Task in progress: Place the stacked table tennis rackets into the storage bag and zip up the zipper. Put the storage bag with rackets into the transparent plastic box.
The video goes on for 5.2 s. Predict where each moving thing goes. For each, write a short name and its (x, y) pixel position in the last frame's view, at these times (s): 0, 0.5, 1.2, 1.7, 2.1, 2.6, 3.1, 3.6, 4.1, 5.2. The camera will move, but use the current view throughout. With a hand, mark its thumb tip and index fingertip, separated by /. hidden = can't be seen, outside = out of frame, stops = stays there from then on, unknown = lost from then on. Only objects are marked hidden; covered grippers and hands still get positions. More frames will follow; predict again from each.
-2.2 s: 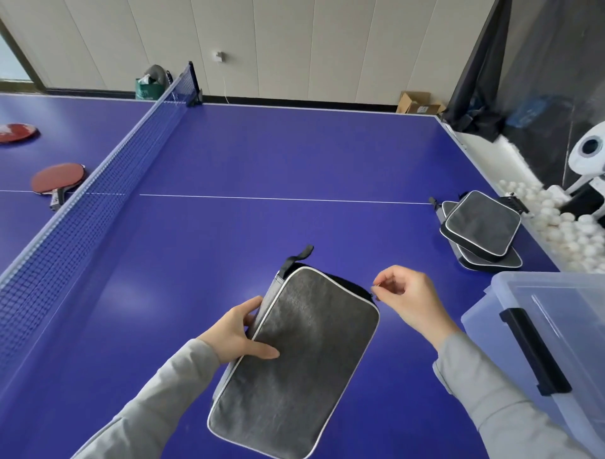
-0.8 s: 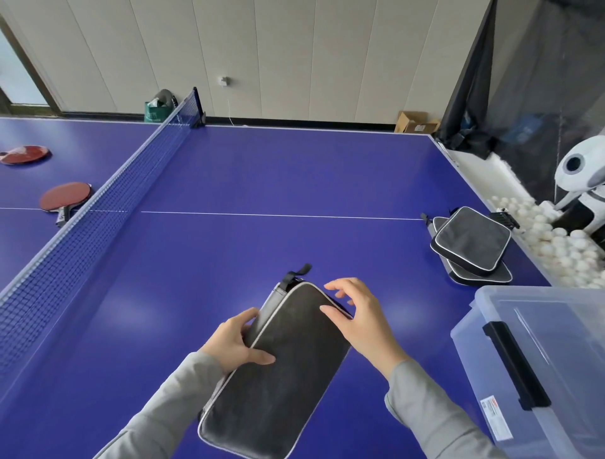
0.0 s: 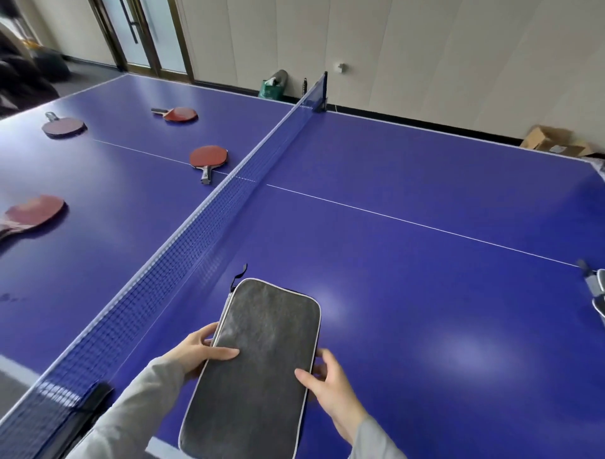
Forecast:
gray zippered racket bag: (255, 367) (199, 349) (207, 330) stops
left hand: (238, 360)/(238, 328) (182, 334)/(184, 320) (236, 324)/(229, 286) (340, 348)/(336, 301) outside/(506, 428) outside outside outside outside outside
right hand: (296, 374)/(302, 356) (225, 348)/(238, 339) (263, 333)/(282, 311) (382, 376)/(406, 349) outside outside outside outside outside outside

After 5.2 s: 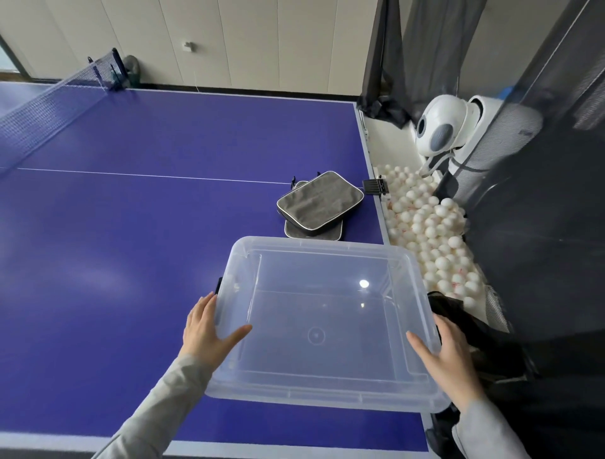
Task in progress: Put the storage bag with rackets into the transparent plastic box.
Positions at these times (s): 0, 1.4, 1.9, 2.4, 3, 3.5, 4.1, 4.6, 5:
transparent plastic box lid: (323, 320) (181, 166) (185, 204) (194, 212) (182, 206) stops
left hand: (248, 324)/(213, 291) (108, 171)/(82, 158) (132, 207)/(116, 198) (145, 216)/(130, 206) (125, 234)/(108, 212) (33, 304)/(13, 279) outside outside outside
right hand: (409, 338)/(422, 319) (232, 173)/(256, 171) (220, 206)/(243, 204) (225, 215)/(246, 212) (206, 236)/(221, 223) (145, 289)/(165, 268) (23, 300)/(57, 277) outside outside

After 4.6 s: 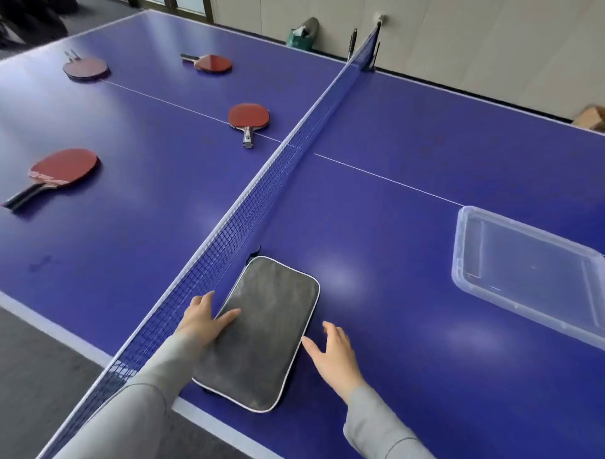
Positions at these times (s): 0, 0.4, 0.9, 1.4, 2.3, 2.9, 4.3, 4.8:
gray zippered racket bag: (259, 330) (260, 332) (288, 315) (364, 283) outside outside outside outside
left hand: (239, 309)/(211, 291) (246, 309)/(231, 300) (265, 300)/(260, 289) (344, 290)/(327, 289) outside outside outside outside
right hand: (304, 335)/(323, 319) (285, 329)/(301, 321) (316, 301)/(327, 285) (427, 323)/(450, 317) outside unknown

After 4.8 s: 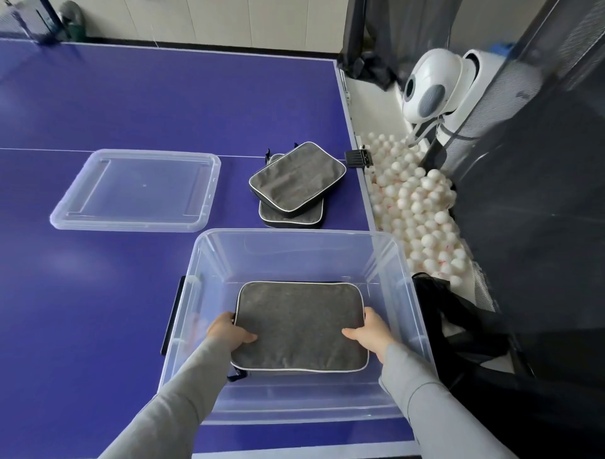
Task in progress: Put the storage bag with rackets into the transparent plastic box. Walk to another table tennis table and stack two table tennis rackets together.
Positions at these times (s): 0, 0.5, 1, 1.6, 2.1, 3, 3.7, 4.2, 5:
left hand: (254, 341)/(240, 323) (258, 308)/(232, 282) (99, 306)/(56, 281) outside outside outside outside outside outside
right hand: (341, 332)/(356, 318) (338, 298)/(352, 275) (166, 291)/(172, 254) outside outside outside outside outside outside

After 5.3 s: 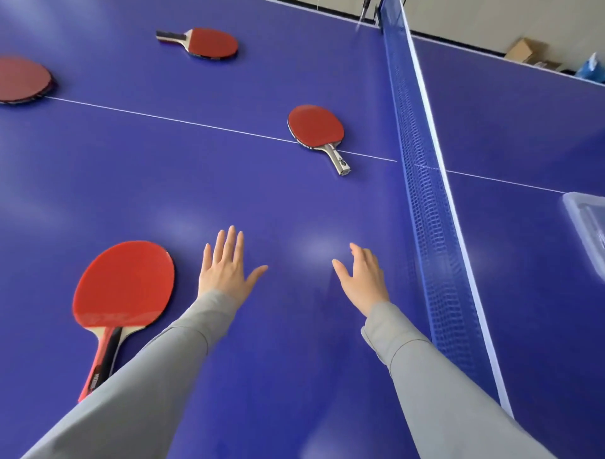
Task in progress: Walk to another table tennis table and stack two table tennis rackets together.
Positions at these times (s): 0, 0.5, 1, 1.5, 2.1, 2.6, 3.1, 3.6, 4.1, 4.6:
dark red racket with gray handle: (317, 129) (317, 129) (315, 128) (315, 157) (297, 270) (286, 338) (284, 343) (238, 335) (223, 334) (223, 334)
bright red racket with red-black handle: (124, 288) (124, 288) (124, 288) (124, 288) (124, 288) (127, 288) (218, 335) (219, 340) (228, 342) (226, 343)
left hand: (263, 264)/(237, 229) (258, 243)/(234, 222) (256, 245)/(232, 223) (257, 244)/(232, 222) (141, 357)/(98, 337) (120, 370)/(106, 357) (209, 442)/(196, 405) outside/(219, 399) outside/(218, 401) outside/(218, 400)
right hand: (337, 259)/(352, 243) (336, 169)/(355, 163) (329, 161)/(340, 162) (325, 202)/(336, 203) (302, 335)/(314, 338) (288, 415)/(300, 421) (285, 420)/(298, 424) (234, 405)/(248, 411) (204, 405)/(224, 410) (197, 412)/(221, 410)

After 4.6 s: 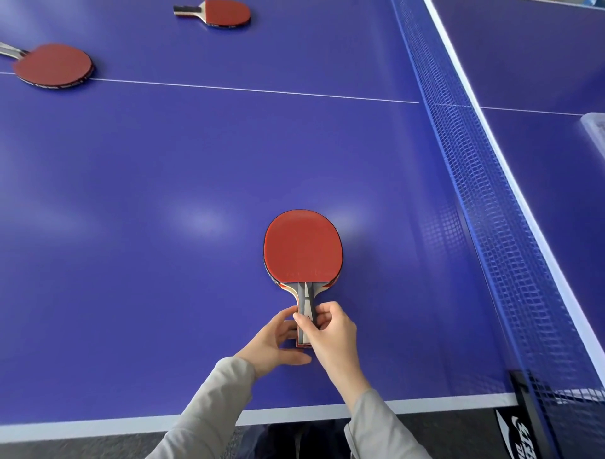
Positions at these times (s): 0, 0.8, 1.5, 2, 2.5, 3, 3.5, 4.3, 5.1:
dark red racket with gray handle: (303, 251) (303, 246) (302, 243) (333, 319) outside outside outside outside (604, 290)
bright red racket with red-black handle: (302, 264) (303, 256) (294, 251) (322, 316) outside outside outside outside (572, 294)
left hand: (306, 360)/(303, 310) (317, 315)/(300, 307) (300, 326)/(295, 320) (300, 414)/(296, 398) outside outside outside outside outside
right hand: (294, 312)/(311, 312) (358, 319)/(367, 294) (397, 341)/(402, 306) outside/(425, 434) outside outside outside outside outside

